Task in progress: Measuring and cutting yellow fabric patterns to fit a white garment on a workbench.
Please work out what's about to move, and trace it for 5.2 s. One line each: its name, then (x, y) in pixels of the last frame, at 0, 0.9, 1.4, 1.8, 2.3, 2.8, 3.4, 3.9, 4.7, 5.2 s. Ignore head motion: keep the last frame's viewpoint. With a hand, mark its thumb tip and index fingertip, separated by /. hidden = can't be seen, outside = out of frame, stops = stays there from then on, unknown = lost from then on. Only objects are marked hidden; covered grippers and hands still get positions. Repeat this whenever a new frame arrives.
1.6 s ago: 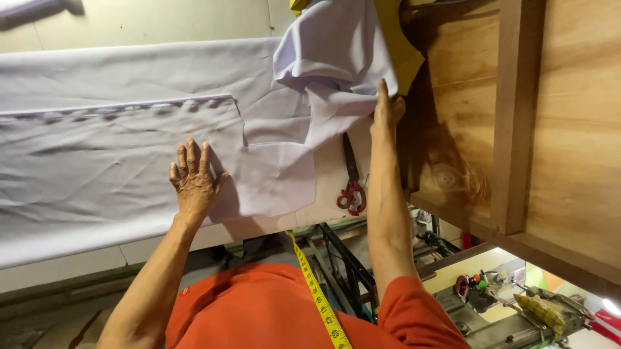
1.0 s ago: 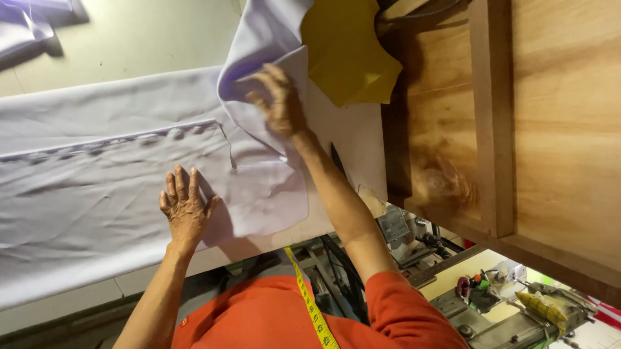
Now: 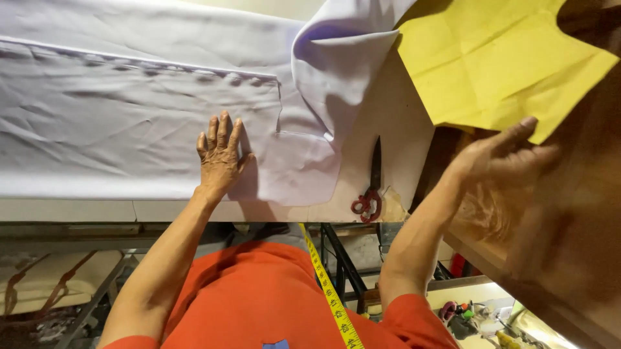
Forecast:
yellow pattern piece: (500, 63) (347, 326) outside (30, 258) (123, 160) (122, 147) (129, 135) (137, 132) stops
left hand: (250, 156)/(238, 121) (306, 243)/(314, 234) (59, 188)/(70, 179) (36, 180)/(51, 171) (60, 94)/(51, 90) (53, 84)/(50, 84) (45, 75)/(36, 77) stops
right hand: (533, 125)/(537, 129) outside (245, 257)/(261, 232) (256, 178)/(256, 188) (262, 157)/(268, 159) (257, 146)/(263, 151) (262, 142)/(265, 148) stops

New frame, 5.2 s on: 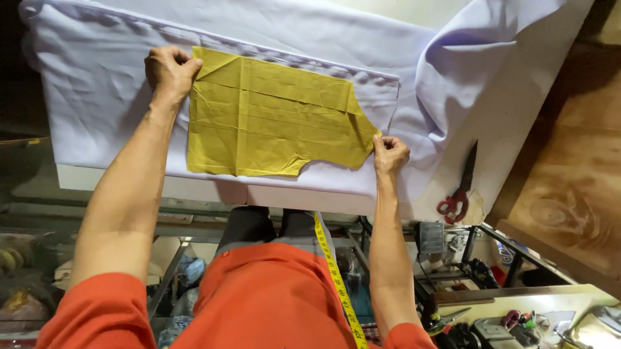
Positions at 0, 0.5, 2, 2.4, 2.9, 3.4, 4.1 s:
yellow measuring tape: (338, 281) (338, 281) (338, 281) (338, 281) (322, 268) (427, 262) (256, 187)
left hand: (200, 60)/(195, 64) (198, 61)/(191, 63) (214, 75)/(211, 67) (262, 99)/(223, 69) (263, 98)/(224, 68) (258, 93)/(219, 65) (248, 99)/(219, 71)
right hand: (377, 136)/(378, 142) (378, 136)/(380, 143) (377, 134)/(381, 143) (377, 135)/(384, 142) (317, 254)/(318, 253) (428, 239)/(426, 243) (318, 148)/(309, 145)

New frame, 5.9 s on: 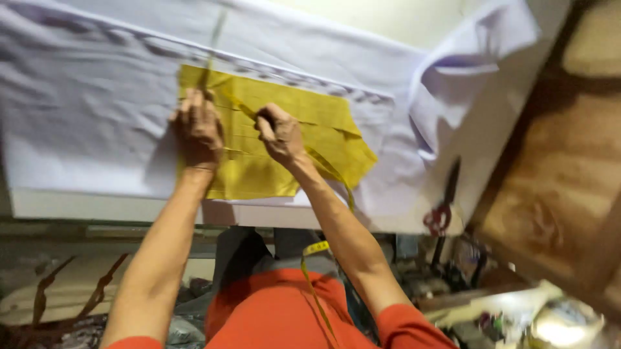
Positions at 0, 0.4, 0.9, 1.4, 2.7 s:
yellow measuring tape: (315, 160) (276, 220) (282, 150) (283, 145) (281, 143)
left hand: (213, 116)/(208, 97) (211, 110)/(202, 104) (208, 110)/(192, 86) (208, 109)/(189, 76) (206, 108)/(187, 75)
right hand: (260, 118)/(254, 115) (177, 98)/(168, 91) (241, 92)/(241, 96) (254, 96)/(253, 99) (261, 90)/(258, 92)

